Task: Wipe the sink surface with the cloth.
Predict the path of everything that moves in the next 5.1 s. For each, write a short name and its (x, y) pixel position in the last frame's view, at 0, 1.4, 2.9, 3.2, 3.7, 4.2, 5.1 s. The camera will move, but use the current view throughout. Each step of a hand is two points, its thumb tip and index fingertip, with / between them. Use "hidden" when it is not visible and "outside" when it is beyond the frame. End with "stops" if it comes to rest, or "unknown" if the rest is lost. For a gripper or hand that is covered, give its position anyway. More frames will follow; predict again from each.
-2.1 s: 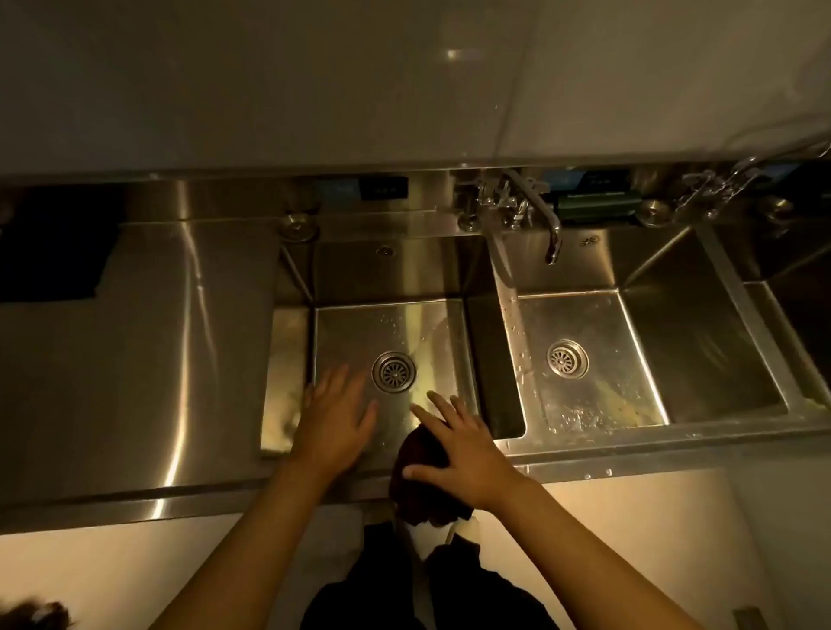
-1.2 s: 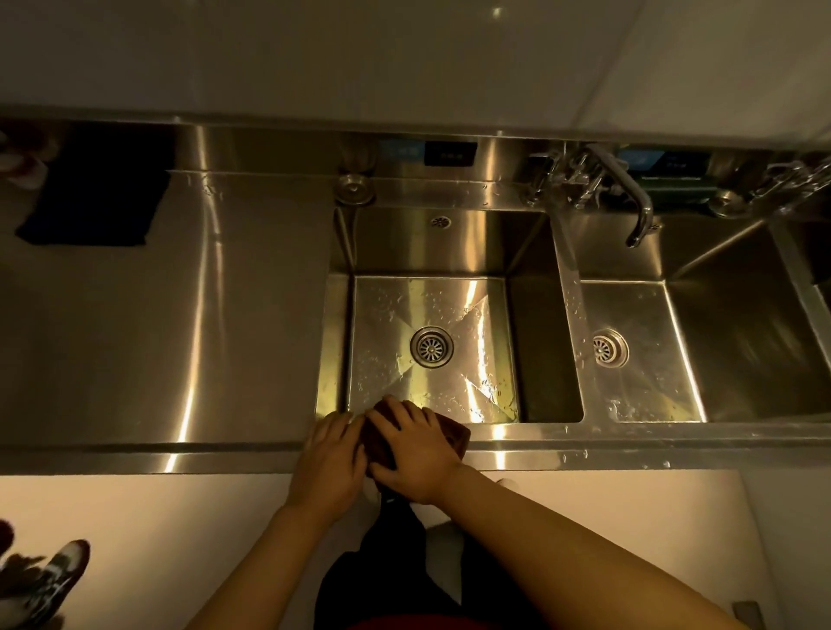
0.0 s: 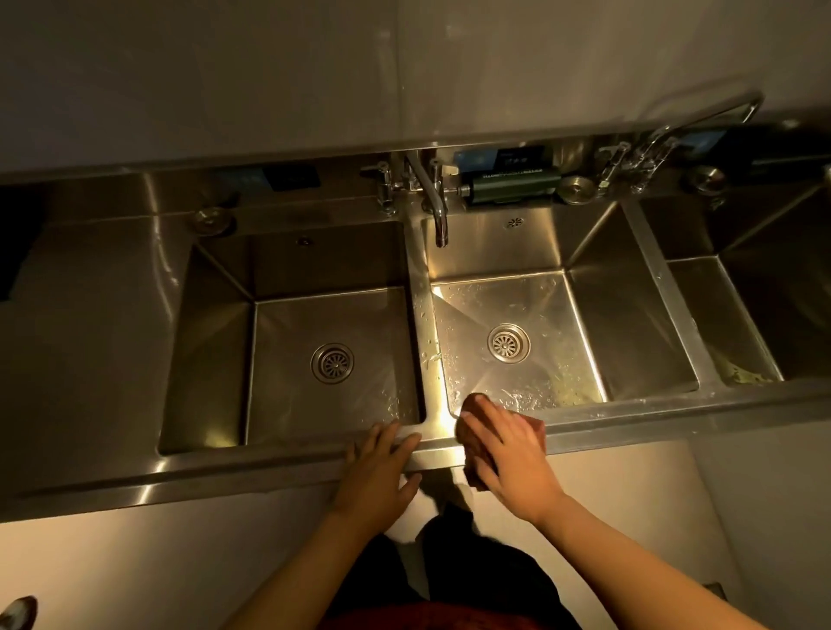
reddish-brown cleaning cloth: (499, 439) (434, 362) (438, 406) (393, 452) (279, 447) (209, 384) (227, 314)
left hand: (419, 474)/(420, 433) (404, 463)/(425, 420) (360, 463)/(382, 428) (318, 477)/(335, 434) (203, 436)/(211, 400) (175, 336)/(171, 307) (164, 333)/(169, 304)
right hand: (475, 460)/(465, 413) (421, 375)/(413, 335) (415, 411)/(422, 363) (365, 465)/(366, 413) (241, 452)/(240, 416) (212, 368)/(210, 352) (228, 289)/(243, 282)

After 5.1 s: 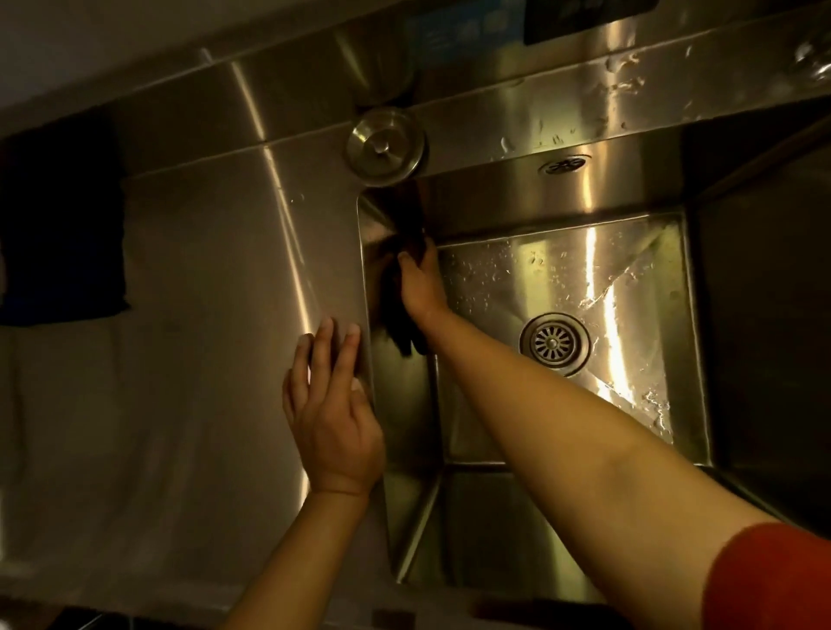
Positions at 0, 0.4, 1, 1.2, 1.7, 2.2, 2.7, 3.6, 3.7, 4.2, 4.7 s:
reddish-brown cleaning cloth: (405, 294) (419, 423) (394, 323) (399, 314) (393, 370) (464, 493) (501, 504) (501, 532) (481, 523) (624, 511) (773, 477)
left hand: (351, 382)/(347, 327) (353, 381)/(349, 328) (354, 383)/(349, 327) (354, 383)/(350, 327) (353, 383)/(350, 328) (355, 384)/(351, 327) (354, 385)/(349, 327) (352, 386)/(346, 328) (352, 387)/(346, 328) (358, 384)/(347, 333) (423, 430)/(399, 361)
right hand: (403, 254)/(418, 233) (421, 379)/(422, 366) (389, 287)/(394, 260) (401, 281)/(406, 257) (399, 346)/(406, 314) (452, 514)/(430, 461) (452, 505)/(444, 490) (443, 538)/(438, 518) (429, 526)/(423, 506) (585, 510)/(577, 488) (727, 527)/(687, 480)

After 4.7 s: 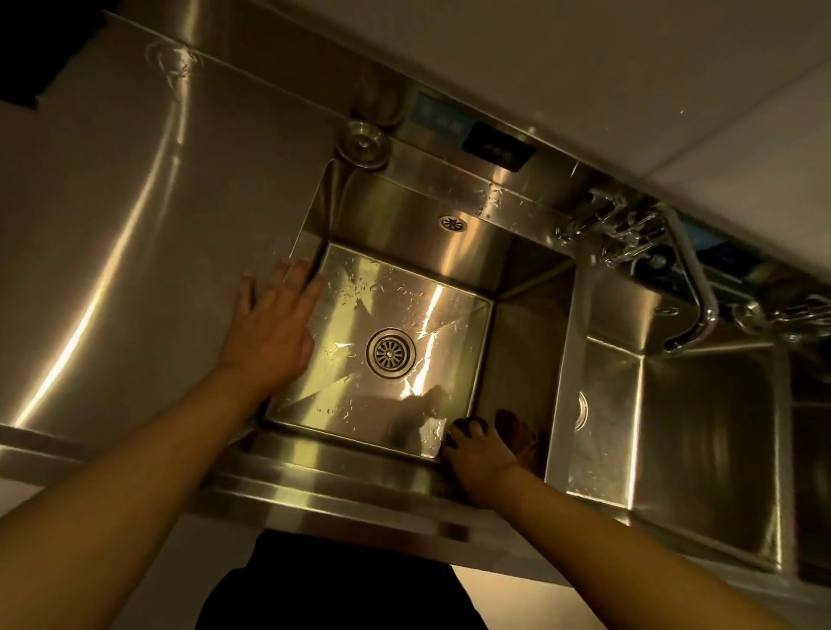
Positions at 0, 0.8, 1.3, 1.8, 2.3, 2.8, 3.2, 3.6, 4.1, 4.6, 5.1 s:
reddish-brown cleaning cloth: (491, 442) (524, 303) (504, 436) (482, 276) (509, 215) (440, 188) (540, 244) (451, 273) (372, 273) (338, 321) (321, 386)
left hand: (301, 336)/(310, 277) (292, 324)/(281, 256) (292, 330)/(281, 260) (293, 336)/(285, 265) (294, 335)/(283, 266) (295, 333)/(283, 265) (297, 333)/(284, 265) (302, 328)/(285, 261) stops
right hand: (460, 469)/(448, 444) (508, 333)/(498, 311) (475, 468)/(468, 448) (480, 300)/(470, 256) (484, 229)/(494, 192) (417, 213)/(416, 165) (530, 265)/(529, 221) (447, 300)/(444, 260) (363, 285)/(368, 254) (317, 344)/(314, 310) (321, 408)/(289, 388)

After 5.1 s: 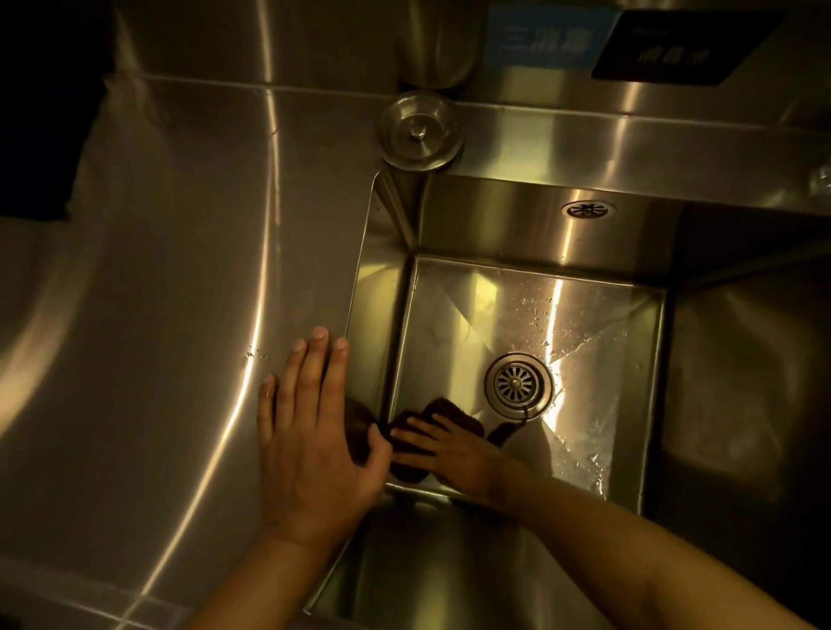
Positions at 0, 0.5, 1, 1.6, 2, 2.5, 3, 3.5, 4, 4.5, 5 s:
reddish-brown cleaning cloth: (434, 440) (520, 311) (576, 449) (441, 397) (540, 308) (556, 456) (447, 330) (493, 295) (621, 350) (549, 496) (441, 443)
right hand: (437, 467)/(396, 448) (515, 343)/(500, 294) (585, 484)/(551, 432) (450, 418)/(409, 394) (534, 342)/(519, 287) (564, 492)/(529, 441) (445, 357)/(414, 312) (496, 322)/(468, 274) (618, 387)/(619, 327) (563, 514)/(513, 492) (442, 475)/(407, 451)

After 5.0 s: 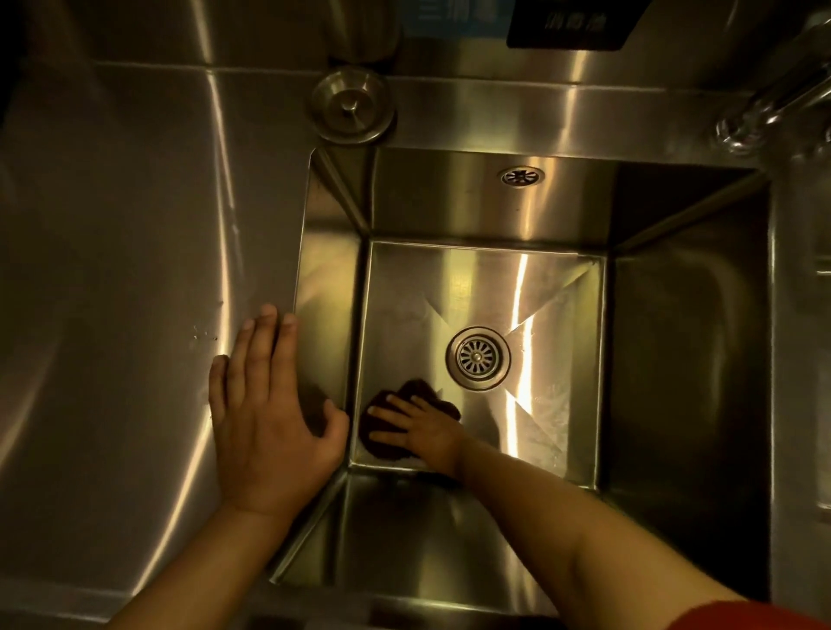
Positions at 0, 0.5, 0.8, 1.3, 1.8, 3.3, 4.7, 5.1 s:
reddish-brown cleaning cloth: (408, 420) (555, 392) (506, 315) (415, 448) (428, 445) outside outside outside
left hand: (330, 401)/(278, 314) (327, 402)/(279, 317) (328, 402)/(279, 317) (333, 404)/(281, 316) (336, 411)/(286, 324) outside/(600, 617) outside outside
right hand: (410, 450)/(374, 430) (562, 417)/(539, 365) (496, 347)/(485, 295) (412, 468)/(376, 454) (438, 485)/(432, 413) outside outside outside

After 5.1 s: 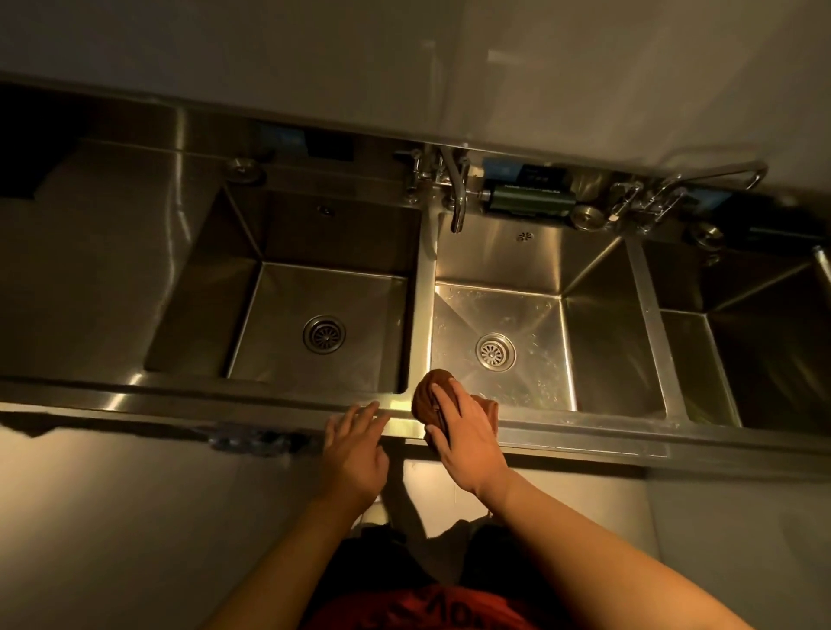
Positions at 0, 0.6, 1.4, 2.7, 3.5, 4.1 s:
reddish-brown cleaning cloth: (449, 408) (585, 416) (656, 341) (649, 388) (481, 358) (430, 330)
left hand: (381, 441)/(387, 404) (527, 443)/(526, 411) (640, 451)/(632, 407) (636, 449)/(618, 406) (440, 308)/(435, 276) (445, 298)/(438, 265)
right hand: (432, 424)/(437, 385) (577, 436)/(573, 397) (651, 345)/(648, 312) (644, 407)/(634, 373) (483, 357)/(479, 340) (429, 319)/(437, 311)

